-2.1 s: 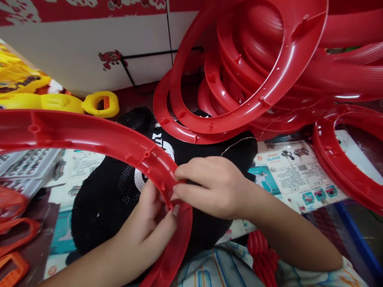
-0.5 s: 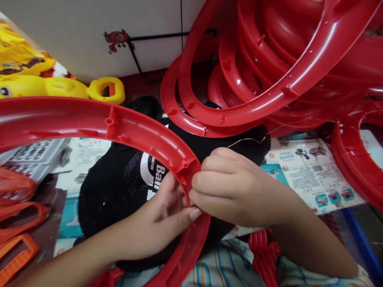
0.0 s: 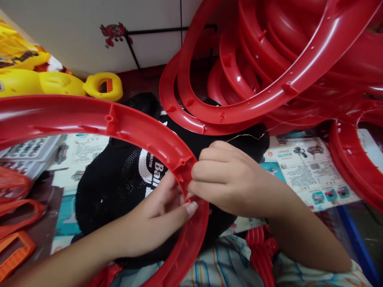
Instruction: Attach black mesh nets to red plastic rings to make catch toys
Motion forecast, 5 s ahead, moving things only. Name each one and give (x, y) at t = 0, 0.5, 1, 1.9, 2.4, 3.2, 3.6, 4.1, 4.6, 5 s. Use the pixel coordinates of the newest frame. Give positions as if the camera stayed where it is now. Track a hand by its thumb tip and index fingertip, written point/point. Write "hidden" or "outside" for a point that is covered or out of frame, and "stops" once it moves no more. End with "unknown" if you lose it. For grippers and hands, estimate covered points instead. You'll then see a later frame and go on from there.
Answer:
red plastic ring: (139, 131) (146, 137) (147, 141) (151, 142) (152, 139) (156, 135) (147, 132) (146, 132) (147, 135) (152, 132)
thin pale string: (247, 136) (245, 143) (251, 153) (250, 154) (245, 152) (256, 149) (240, 150) (232, 146) (233, 146) (239, 156)
left hand: (198, 200)/(202, 174) (194, 207)/(201, 181) (196, 201)/(200, 186) (196, 205)/(197, 187) (192, 204)/(196, 185) (199, 215)/(203, 187) (195, 207)/(201, 186) (196, 216)/(203, 204) (194, 210)/(206, 183) (196, 204)/(206, 178)
right hand: (191, 180)/(195, 189) (191, 190)/(209, 207) (186, 196)/(207, 210) (188, 198)/(207, 211) (183, 191)/(201, 206) (190, 190)/(201, 202) (191, 186)/(199, 200) (190, 185)/(210, 200) (189, 196)/(199, 206) (192, 200)/(208, 213)

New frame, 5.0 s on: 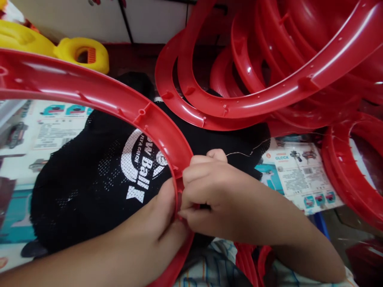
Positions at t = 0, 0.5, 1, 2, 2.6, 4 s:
red plastic ring: (144, 116) (148, 120) (146, 117) (146, 118) (138, 115) (131, 113)
thin pale string: (247, 155) (248, 160) (253, 151) (265, 150) (276, 148) hidden
left hand: (192, 206)/(204, 177) (194, 204)/(200, 172) (186, 208)/(201, 183) (200, 200)/(197, 179) (194, 219)/(198, 197) (189, 200)/(193, 169)
right hand: (187, 202)/(207, 219) (186, 204)/(206, 220) (189, 199)/(200, 213) (189, 177)/(189, 186) (194, 179)/(191, 183) (200, 172)/(204, 189)

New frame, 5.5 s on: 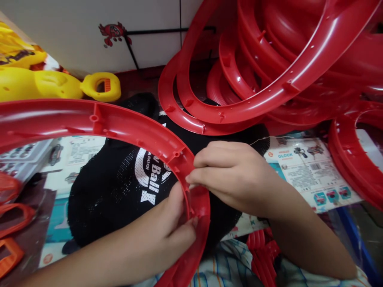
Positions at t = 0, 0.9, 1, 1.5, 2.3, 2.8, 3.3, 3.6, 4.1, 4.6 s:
red plastic ring: (141, 132) (140, 122) (141, 123) (150, 127) (157, 125) (140, 118) (145, 122) (146, 124) (143, 119) (142, 119)
thin pale string: (259, 140) (270, 137) (268, 137) (272, 133) (282, 132) (267, 141) (255, 154) (257, 158) (267, 161) (268, 162)
left hand: (200, 211)/(205, 182) (194, 207)/(198, 181) (193, 217)/(201, 185) (209, 222)/(219, 199) (206, 273)/(219, 187) unknown
right hand: (195, 175)/(194, 182) (196, 169)/(202, 173) (199, 173)/(203, 179) (203, 178)/(200, 184) (210, 183)/(202, 184) (187, 214)/(174, 210) (189, 194)/(203, 206) (187, 198)/(202, 208) (197, 202)/(198, 206) (197, 187)/(204, 198)

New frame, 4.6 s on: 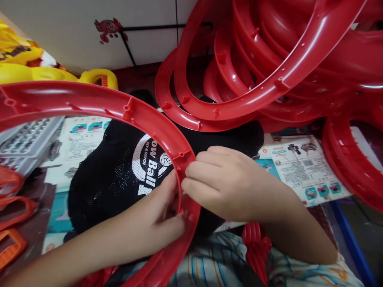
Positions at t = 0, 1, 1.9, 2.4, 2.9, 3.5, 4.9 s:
red plastic ring: (138, 116) (134, 123) (143, 129) (142, 128) (136, 131) (141, 135) (130, 131)
thin pale string: (256, 156) (259, 147) (259, 149) (256, 145) (261, 144) (259, 145) (226, 153)
left hand: (183, 214)/(196, 177) (186, 211)/(197, 191) (197, 215)/(200, 190) (192, 212)/(195, 193) (189, 202)/(189, 178) (203, 216)/(202, 186) (198, 224)/(207, 190)
right hand: (189, 180)/(197, 191) (193, 172)/(197, 179) (194, 173)/(193, 180) (191, 175)/(196, 183) (190, 172)/(195, 176) (185, 172)/(192, 173) (186, 198)/(201, 212)

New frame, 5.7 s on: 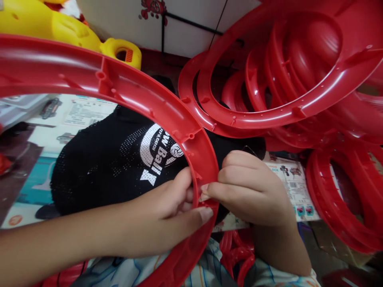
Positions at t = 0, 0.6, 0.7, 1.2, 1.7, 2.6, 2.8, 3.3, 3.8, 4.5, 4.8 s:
red plastic ring: (153, 100) (155, 109) (155, 109) (151, 107) (154, 110) (168, 121) (169, 123) (170, 124) (164, 123) (167, 122) (171, 125)
thin pale string: (253, 157) (254, 156) (253, 156) (246, 155) (266, 158) (272, 159) (275, 154) (269, 155) (254, 161) (256, 158) (257, 158)
left hand: (212, 206)/(215, 182) (204, 207)/(207, 185) (201, 206)/(205, 184) (194, 202)/(201, 184) (196, 204)/(199, 187) (205, 205)/(205, 184) (203, 202)/(205, 181) (205, 202)/(205, 185) (196, 206)/(201, 189) (203, 207)/(206, 184) (206, 194)/(202, 172)
right hand: (208, 185)/(208, 193) (207, 189)/(210, 197) (205, 191)/(210, 201) (197, 186)/(198, 194) (196, 183)/(197, 188) (200, 179)/(204, 183) (214, 169)/(209, 177) (211, 180)/(206, 184) (203, 187)/(208, 199) (198, 179)/(205, 187) (197, 174)/(202, 179)

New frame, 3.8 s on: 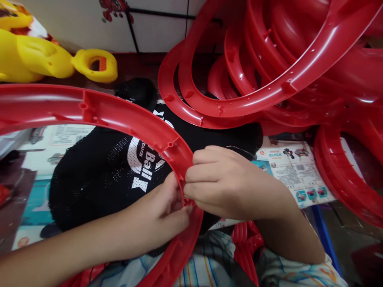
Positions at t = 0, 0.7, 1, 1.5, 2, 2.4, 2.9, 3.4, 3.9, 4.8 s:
red plastic ring: (141, 125) (142, 124) (145, 126) (146, 129) (144, 133) (150, 130) (147, 126) (150, 130) (138, 119) (146, 126)
thin pale string: (242, 149) (245, 145) (246, 145) (258, 156) (252, 156) (254, 155) (260, 153) (254, 152) (266, 161) hidden
left hand: (190, 204)/(195, 186) (196, 205)/(198, 180) (197, 191)/(191, 169) (188, 196)/(189, 177) (184, 211)/(192, 187) (194, 195)/(193, 178) (181, 207)/(192, 197) (196, 203)/(198, 183) (186, 195)/(185, 167) (186, 223)/(192, 197)
right hand: (189, 185)/(199, 197) (185, 178)/(195, 185) (183, 173)/(191, 177) (189, 169)/(191, 174) (184, 177)/(186, 182) (184, 175)/(191, 181) (187, 171)/(188, 176) (187, 174)/(188, 180) (195, 169)/(196, 178) (192, 182)/(192, 190)

